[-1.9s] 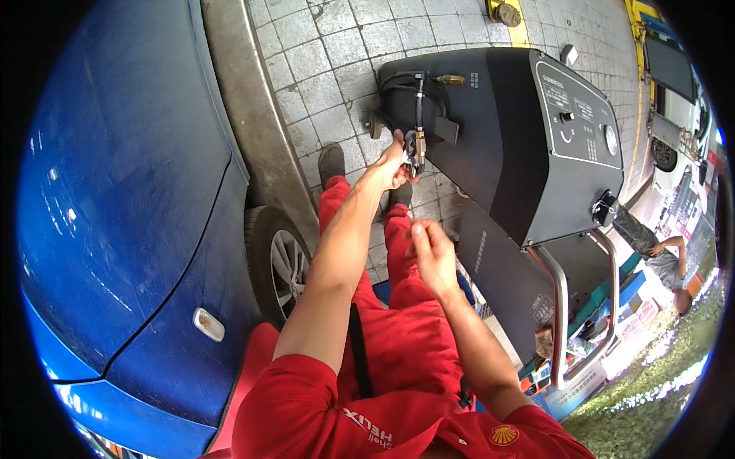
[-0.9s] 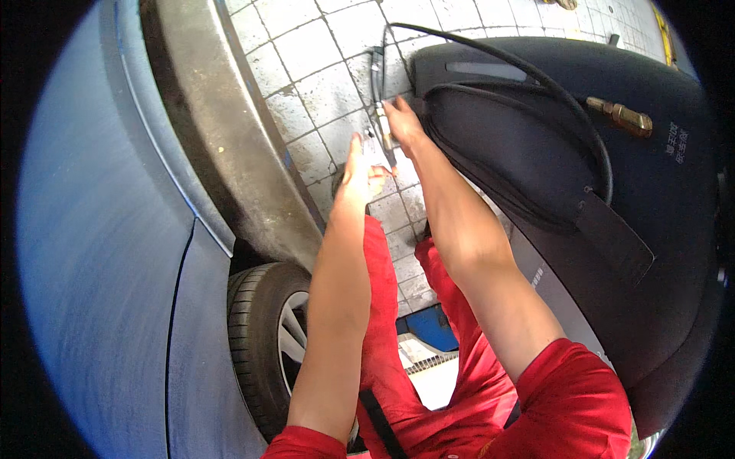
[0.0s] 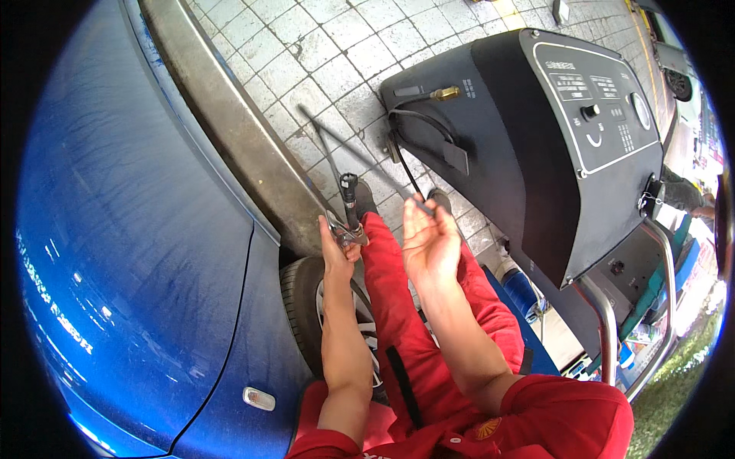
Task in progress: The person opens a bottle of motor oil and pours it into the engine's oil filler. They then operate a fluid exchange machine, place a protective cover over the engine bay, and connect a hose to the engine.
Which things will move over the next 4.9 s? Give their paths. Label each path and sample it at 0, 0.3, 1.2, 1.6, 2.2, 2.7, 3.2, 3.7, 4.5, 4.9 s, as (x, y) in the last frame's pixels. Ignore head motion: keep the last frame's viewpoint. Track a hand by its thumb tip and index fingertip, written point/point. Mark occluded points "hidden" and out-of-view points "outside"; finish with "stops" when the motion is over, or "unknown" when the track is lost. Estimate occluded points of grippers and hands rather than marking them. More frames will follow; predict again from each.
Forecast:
black hose with metal filler gun: (347, 232) (341, 229) (315, 209) (308, 223) (313, 202) (315, 202) (329, 217) (387, 303) (432, 442) outside
left hand: (316, 214)/(352, 223) (309, 206)/(340, 218) (291, 201)/(322, 201) (284, 208)/(317, 202) (289, 184)/(323, 183) (295, 186)/(327, 181) (310, 201)/(339, 193) (367, 292)/(403, 288) (401, 428)/(421, 415) (411, 444)/(413, 440)
right hand: (442, 202)/(428, 198) (372, 163)/(369, 168) (409, 98)/(391, 89) (452, 195)/(432, 184) (373, 159)/(359, 161) (351, 161)/(352, 167) (368, 158)/(369, 172) (424, 305)/(402, 259) (459, 455)/(455, 457) outside

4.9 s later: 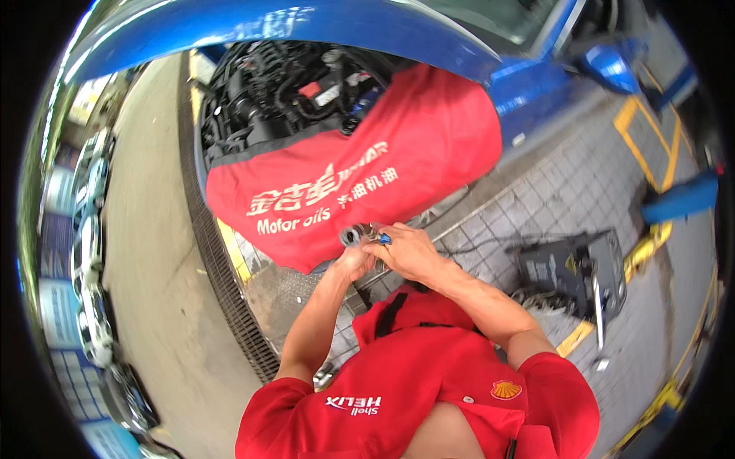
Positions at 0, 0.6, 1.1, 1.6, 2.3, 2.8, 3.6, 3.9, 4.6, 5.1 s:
black hose with metal filler gun: (365, 236) (283, 205) (198, 142) (250, 97) (263, 97) (268, 102) (271, 93) (269, 95) (265, 105) (265, 110)
left hand: (367, 235)/(380, 235) (289, 195)/(309, 190) (205, 125)/(227, 128) (251, 89)/(261, 96) (271, 93)/(268, 108) (305, 79)/(304, 68) (323, 64)/(329, 57) (322, 63)/(327, 55) (284, 123)/(295, 124) (291, 120)/(300, 118)
right hand: (362, 252)/(374, 243) (279, 161)/(305, 190) (242, 104)/(236, 115) (277, 81)/(270, 94) (290, 90)/(280, 105) (292, 93)/(287, 106) (293, 82)/(286, 101) (291, 84)/(285, 103) (281, 102)/(301, 103) (286, 104)/(309, 102)

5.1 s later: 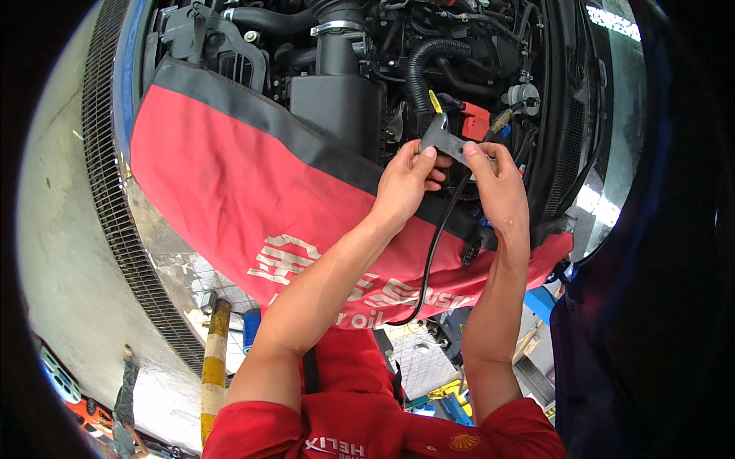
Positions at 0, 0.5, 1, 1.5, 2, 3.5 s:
black hose with metal filler gun: (449, 142) (454, 158) (460, 170) (469, 178) (466, 177) (475, 192)
left hand: (432, 147)/(440, 151) (371, 199)/(367, 183) (370, 205)/(369, 192) (370, 207)/(368, 195) (370, 208)/(367, 197) (303, 297)/(296, 279)
right hand: (468, 145)/(476, 151) (469, 153)/(488, 143) (477, 166)/(491, 150) (463, 181)/(487, 161) (457, 178)/(486, 158) (338, 294)/(343, 281)

